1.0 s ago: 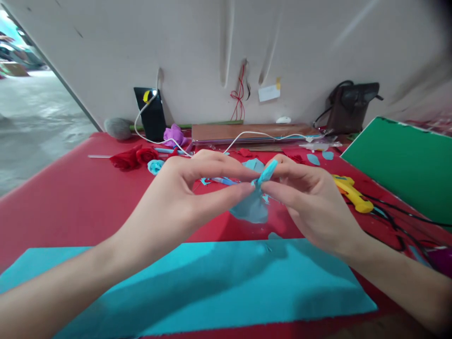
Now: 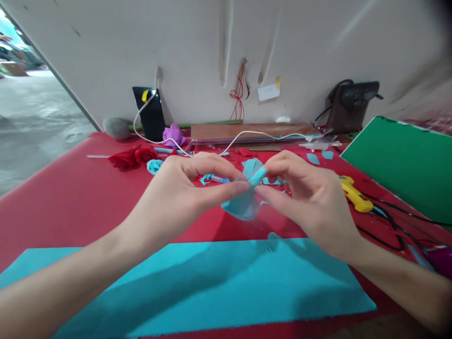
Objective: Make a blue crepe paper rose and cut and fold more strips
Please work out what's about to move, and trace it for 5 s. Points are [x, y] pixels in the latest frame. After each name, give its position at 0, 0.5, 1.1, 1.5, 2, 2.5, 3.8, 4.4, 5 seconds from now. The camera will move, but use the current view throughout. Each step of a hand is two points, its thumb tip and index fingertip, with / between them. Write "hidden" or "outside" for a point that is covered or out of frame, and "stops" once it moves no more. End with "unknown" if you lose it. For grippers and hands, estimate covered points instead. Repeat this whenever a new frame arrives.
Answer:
blue crepe paper rose: [245, 197] [245, 211] [247, 192] [244, 188] [238, 191] [238, 189] [239, 191] [239, 195] [238, 191]
left hand: [250, 186]/[248, 188] [253, 194]/[254, 199] [258, 197]/[263, 191] [253, 191]/[259, 188] [240, 197]/[251, 192] [253, 193]/[253, 190] [250, 196]/[253, 186] [250, 200]/[250, 191] [254, 196]/[261, 189]
right hand: [257, 190]/[257, 183] [260, 204]/[258, 195] [261, 189]/[265, 179] [262, 191]/[266, 179] [259, 195]/[259, 187] [261, 194]/[259, 187] [261, 197]/[259, 192] [262, 191]/[261, 198] [269, 192]/[263, 175]

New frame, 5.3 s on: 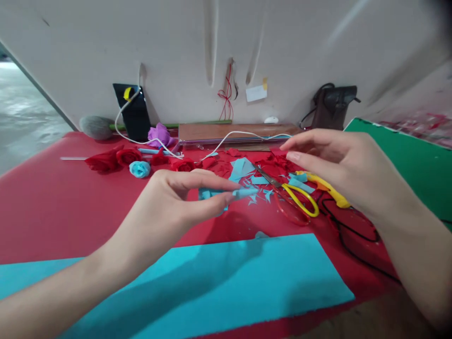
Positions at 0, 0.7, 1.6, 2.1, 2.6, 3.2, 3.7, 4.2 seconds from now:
blue crepe paper rose: [225, 194] [227, 208] [232, 207] [275, 174] [286, 163] [273, 173] [263, 162] [233, 193]
yellow hot glue gun: [326, 186] hidden [322, 169] [328, 168] [333, 166] [337, 163] [320, 174] [341, 154]
left hand: [235, 194]/[243, 189] [242, 218]/[265, 227] [243, 206]/[242, 203] [295, 169]/[293, 168] [303, 165]/[295, 164] [288, 170]/[287, 171] [279, 159]/[276, 159] [246, 190]/[240, 190]

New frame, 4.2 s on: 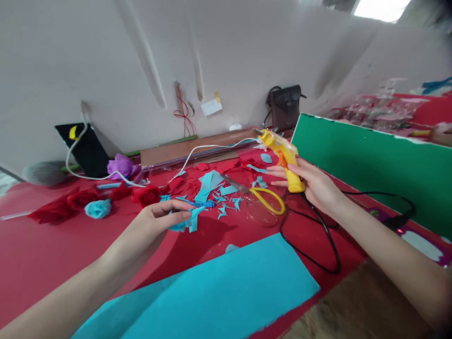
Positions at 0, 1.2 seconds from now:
blue crepe paper rose: [184, 218] [189, 238]
left hand: [197, 211]/[193, 212] [195, 240]/[197, 236]

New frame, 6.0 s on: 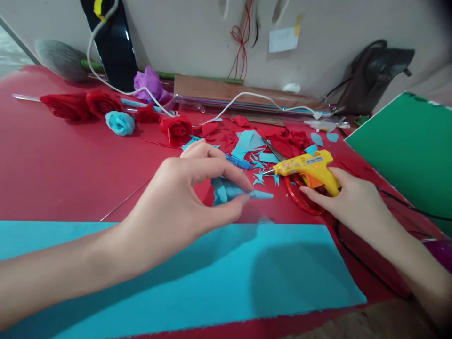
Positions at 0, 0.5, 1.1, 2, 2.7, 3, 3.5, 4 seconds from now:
blue crepe paper rose: [234, 191] [239, 197] [235, 197] [240, 198] [238, 197] [242, 198] [244, 199] [239, 188]
yellow hot glue gun: [311, 169] [317, 188] stops
left hand: [238, 196]/[250, 193] [256, 202]/[258, 199] [256, 207]/[257, 201] [256, 202]/[259, 196] [258, 199]/[259, 188] [260, 200]/[259, 191] [255, 204]/[268, 192] [253, 193]/[264, 179]
right hand: [302, 187]/[320, 182] [291, 190]/[279, 195] [263, 198]/[262, 202] [277, 209]/[267, 215] unknown

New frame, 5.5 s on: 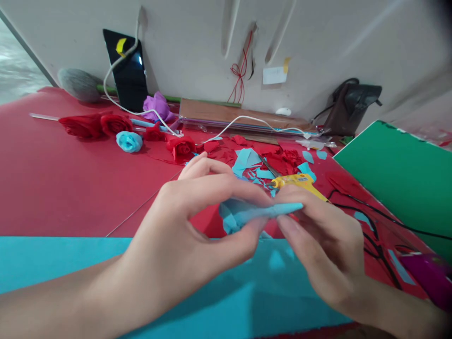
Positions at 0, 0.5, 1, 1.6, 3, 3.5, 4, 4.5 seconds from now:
blue crepe paper rose: [249, 214] [248, 212] [257, 204] [256, 207] [266, 215] [260, 232] [262, 235] [258, 230]
left hand: [264, 222]/[273, 210] [267, 218]/[274, 206] [259, 196]/[265, 194] [263, 204]/[264, 200] [242, 183]/[245, 192] [232, 184]/[228, 215] [275, 230]/[282, 221] [254, 185]/[260, 197]
right hand: [283, 218]/[274, 229] [281, 214]/[278, 234] [276, 200]/[274, 219] [274, 204]/[278, 225] [288, 209]/[303, 235] [284, 222]/[295, 242] [286, 229]/[291, 248] [282, 226]/[289, 246]

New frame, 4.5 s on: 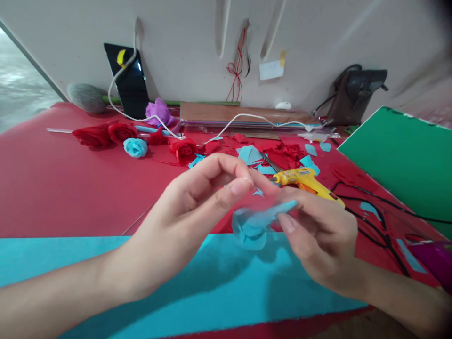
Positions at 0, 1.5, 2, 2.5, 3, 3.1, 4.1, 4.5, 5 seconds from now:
blue crepe paper rose: [256, 222] [251, 220] [252, 222] [255, 212] [256, 214] [255, 214] [246, 224] stops
left hand: [248, 181]/[254, 192] [260, 207]/[256, 205] [217, 156]/[222, 167] [238, 170]/[252, 179] [242, 179]/[252, 194] [241, 181]/[249, 191] [219, 176]/[228, 194] [236, 190]/[248, 205] [248, 204]/[253, 202]
right hand: [278, 218]/[285, 236] [267, 205]/[272, 226] [272, 211]/[285, 231] [270, 197]/[272, 213] [268, 197]/[272, 214] [267, 198]/[271, 214] [258, 207]/[260, 223] stops

